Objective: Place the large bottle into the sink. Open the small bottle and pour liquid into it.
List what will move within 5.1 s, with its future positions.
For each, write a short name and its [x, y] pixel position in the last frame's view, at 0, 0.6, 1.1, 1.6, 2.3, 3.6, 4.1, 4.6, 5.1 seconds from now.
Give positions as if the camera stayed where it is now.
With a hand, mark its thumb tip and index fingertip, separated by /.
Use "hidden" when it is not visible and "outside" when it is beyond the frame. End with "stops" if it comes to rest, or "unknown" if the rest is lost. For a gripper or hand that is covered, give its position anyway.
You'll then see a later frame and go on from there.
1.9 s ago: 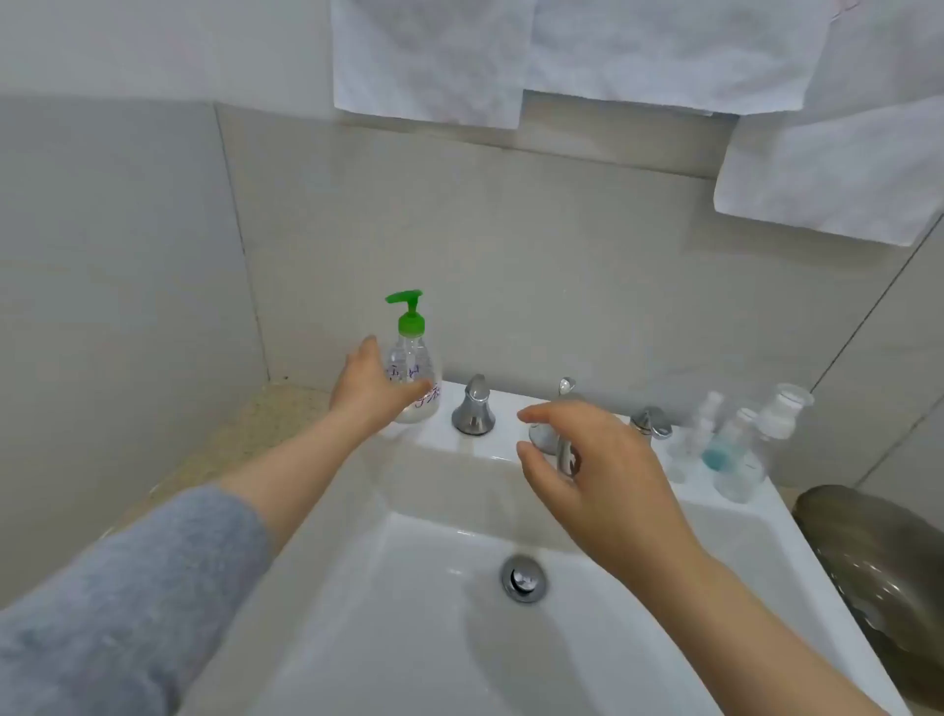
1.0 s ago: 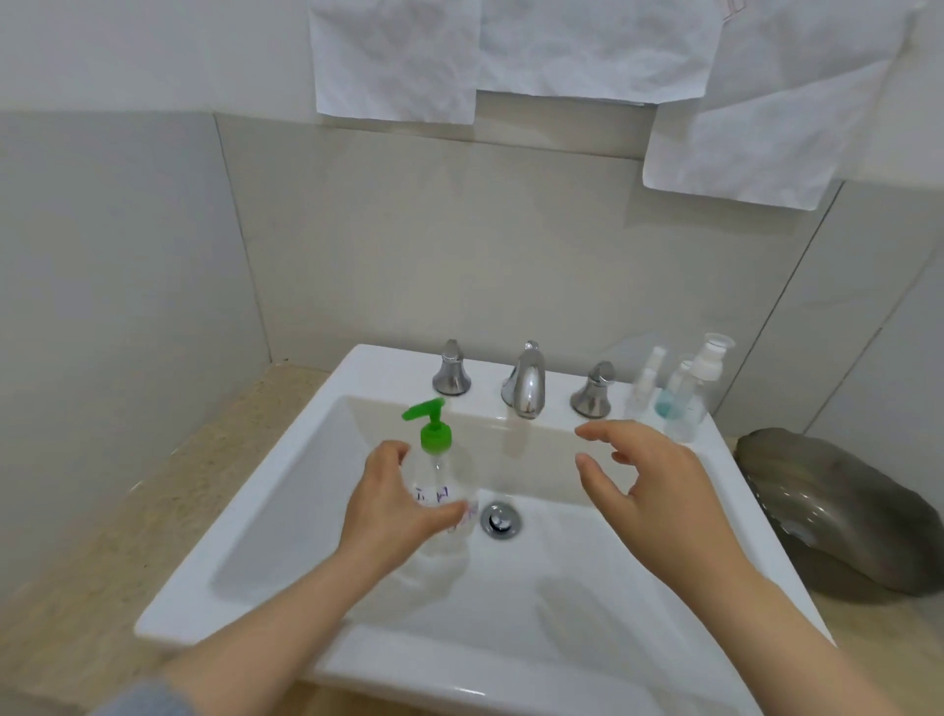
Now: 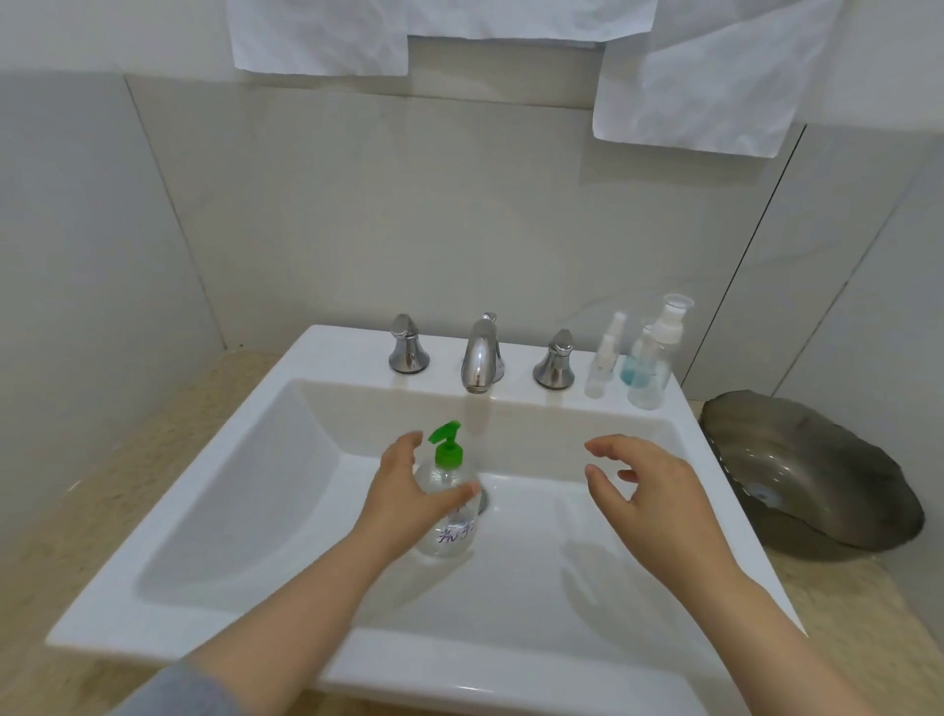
large clear bottle with green pump: [447, 506] [446, 505] [401, 497] [405, 485] stops
small clear bottle: [597, 379] [597, 379] [597, 379] [597, 379] [597, 379] [532, 446] [524, 443] [526, 441] [525, 435]
small white spray cap: [606, 350] [606, 350] [606, 350] [606, 350] [606, 350] [570, 435] [567, 428] [569, 426] [593, 410]
left hand: [473, 485]/[423, 431] [440, 431]/[463, 429] [423, 409]/[406, 436] [391, 415]/[384, 410] [528, 448]/[535, 440] [537, 451]/[542, 436] [530, 443]/[534, 435] [529, 443]/[530, 434] [526, 439]/[525, 434]
right hand: [590, 463]/[585, 437] [602, 460]/[597, 432] [596, 458]/[591, 432] [588, 451]/[583, 425] [597, 357]/[619, 321] [549, 420]/[563, 434] [557, 430]/[553, 428] [553, 439]/[551, 402] [581, 420]/[574, 400]

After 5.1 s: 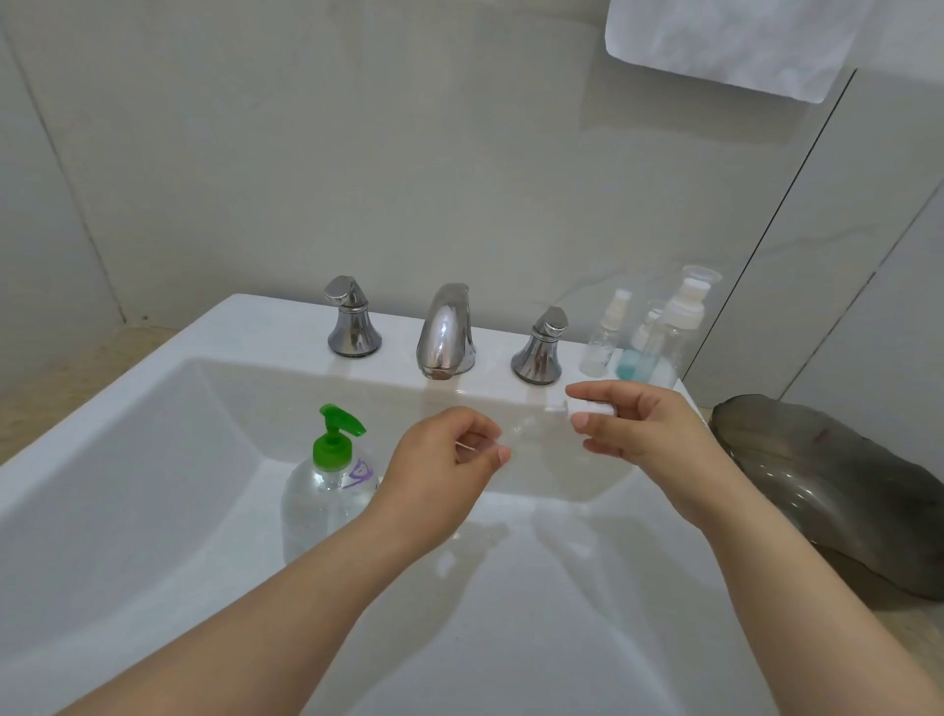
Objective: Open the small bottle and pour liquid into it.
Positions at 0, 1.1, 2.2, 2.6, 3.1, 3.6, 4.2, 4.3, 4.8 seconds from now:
large clear bottle with green pump: [329, 500] [329, 500] [329, 500] [329, 500] [339, 521] [492, 561] stops
small clear bottle: [499, 440] [508, 435] [552, 417] [468, 473] [485, 472] [588, 493] [571, 479] [570, 475] [564, 471]
small white spray cap: [588, 409] [585, 372] stops
left hand: [500, 445]/[500, 438] [508, 445]/[504, 430] [517, 439]/[504, 428] [354, 425]/[359, 435] [355, 444]/[372, 453] [518, 464]/[505, 486] [507, 426]/[521, 467] [511, 428]/[524, 465] [528, 432]/[534, 479]
right hand: [573, 422]/[565, 396] [578, 385]/[593, 355] [554, 415]/[555, 402] [459, 468]/[465, 452] [475, 464]/[483, 454] [574, 488]/[575, 475] [559, 479]/[556, 464] [560, 477]/[553, 462] [551, 475]/[543, 463]

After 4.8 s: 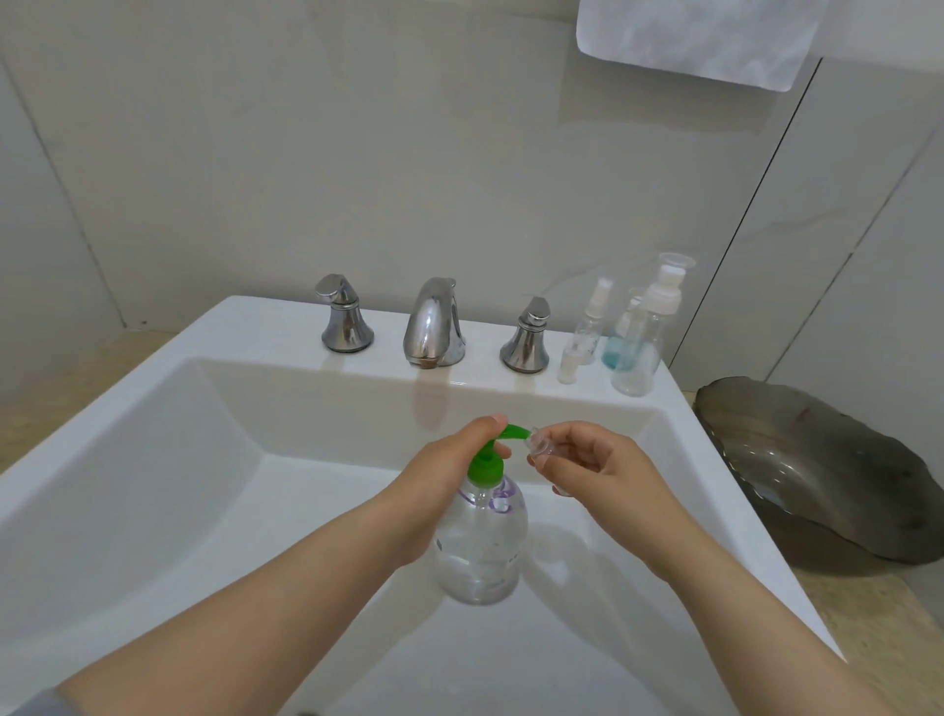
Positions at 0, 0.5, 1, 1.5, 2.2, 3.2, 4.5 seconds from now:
left hand: [512, 417]/[521, 462] [501, 434]/[513, 460] [502, 422]/[517, 459] [502, 439]/[516, 460] [495, 427]/[522, 460] [501, 436]/[507, 458] [503, 432]/[516, 454]

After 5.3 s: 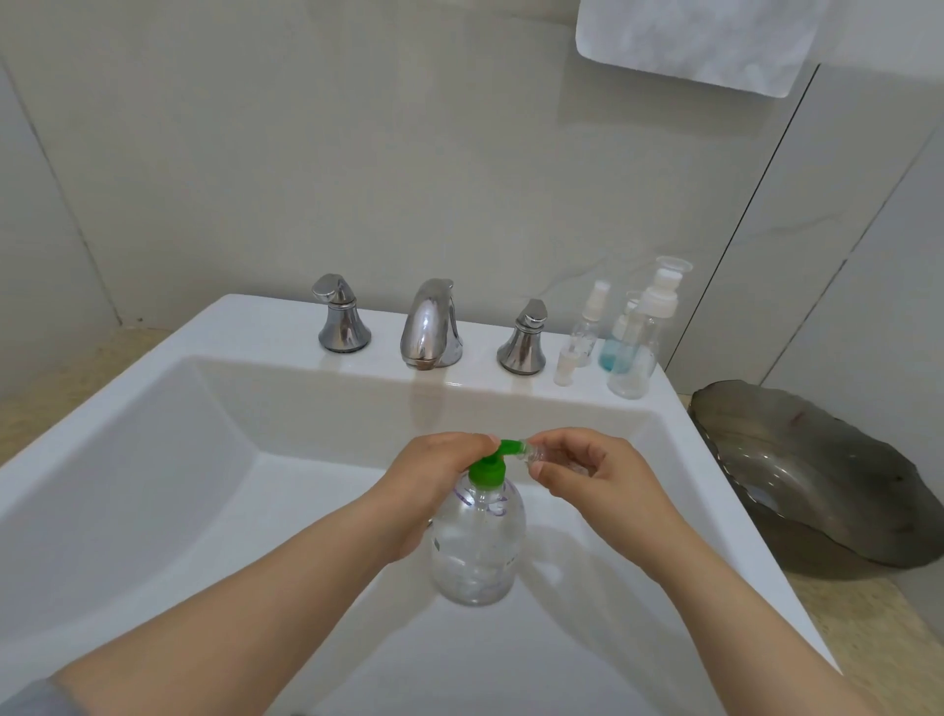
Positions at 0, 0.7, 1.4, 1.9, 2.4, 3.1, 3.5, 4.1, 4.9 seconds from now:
left hand: [502, 437]/[504, 455] [506, 426]/[520, 452] [490, 431]/[504, 457] [490, 416]/[507, 454] [501, 423]/[509, 460] [491, 421]/[506, 456] [509, 425]/[516, 449] stops

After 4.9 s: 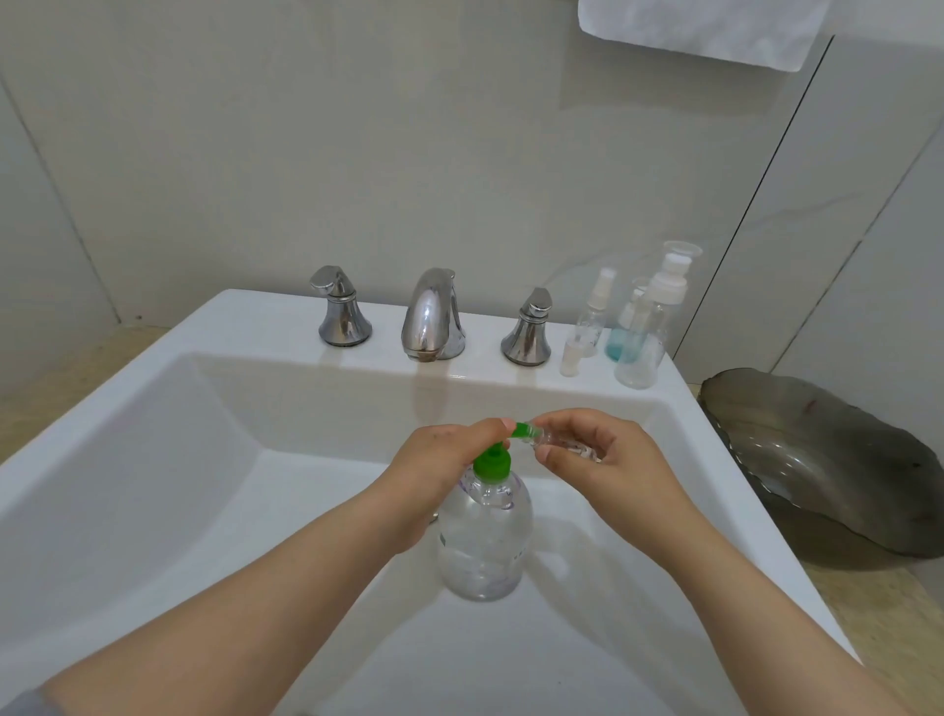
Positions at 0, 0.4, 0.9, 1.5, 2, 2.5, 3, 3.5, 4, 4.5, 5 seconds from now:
left hand: [518, 422]/[521, 441] [511, 438]/[509, 448] [517, 424]/[518, 438] [505, 441]/[507, 449] [503, 421]/[512, 414] [505, 440]/[509, 428] [515, 458]/[516, 439] [504, 450]/[506, 423] [503, 461]/[501, 444] [506, 446]/[504, 430] [512, 444]/[503, 435]

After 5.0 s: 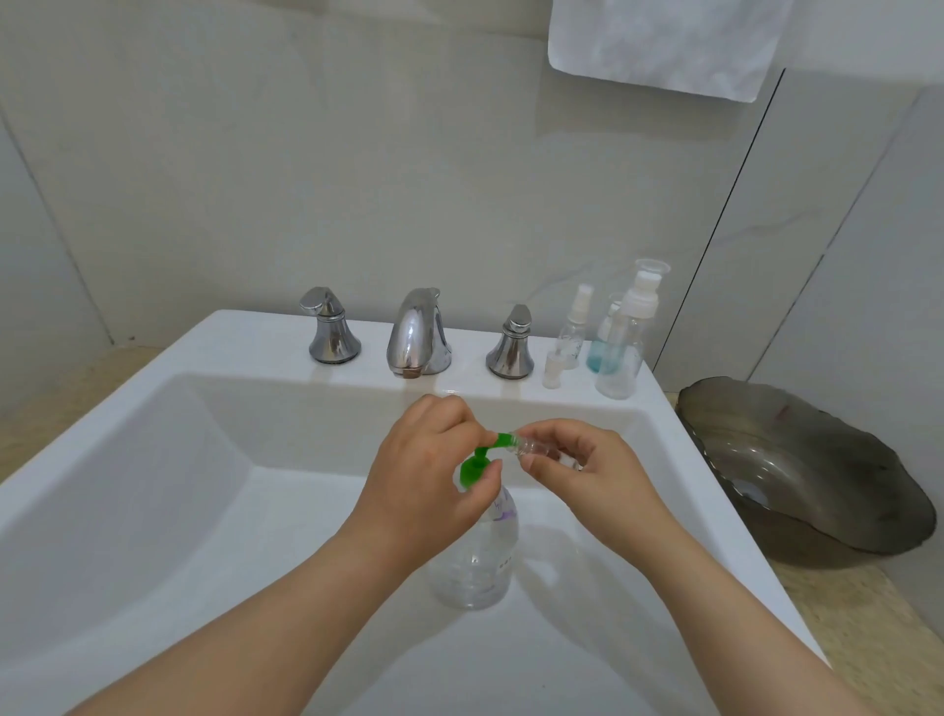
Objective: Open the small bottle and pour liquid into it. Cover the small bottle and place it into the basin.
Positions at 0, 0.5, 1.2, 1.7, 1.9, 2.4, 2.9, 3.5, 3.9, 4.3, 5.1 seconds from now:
small clear bottle: [544, 452] [545, 460] [544, 450] [544, 462] [546, 454] [553, 446] [612, 419] [643, 397] [646, 395] [636, 405] [555, 432]
small white spray cap: [553, 371] [553, 371] [553, 371] [553, 371] [553, 371] [553, 371] [553, 371] [559, 364] [555, 365] [547, 407] [502, 387]
left hand: [494, 454]/[486, 447] [491, 459]/[482, 458] [494, 449]/[485, 443] [495, 458]/[483, 460] [494, 457]/[490, 449] [485, 440]/[483, 432] [505, 438]/[503, 414] [563, 373]/[543, 378] [558, 362]/[551, 364] [564, 411]/[567, 410] [506, 399]/[503, 370]
right hand: [524, 454]/[515, 438] [527, 463]/[515, 449] [526, 455]/[517, 436] [526, 464]/[517, 450] [527, 459]/[518, 444] [537, 454]/[532, 434] [604, 410]/[603, 395] [640, 382]/[645, 365] [646, 378]/[648, 364] [629, 387]/[629, 367] [551, 441]/[545, 412]

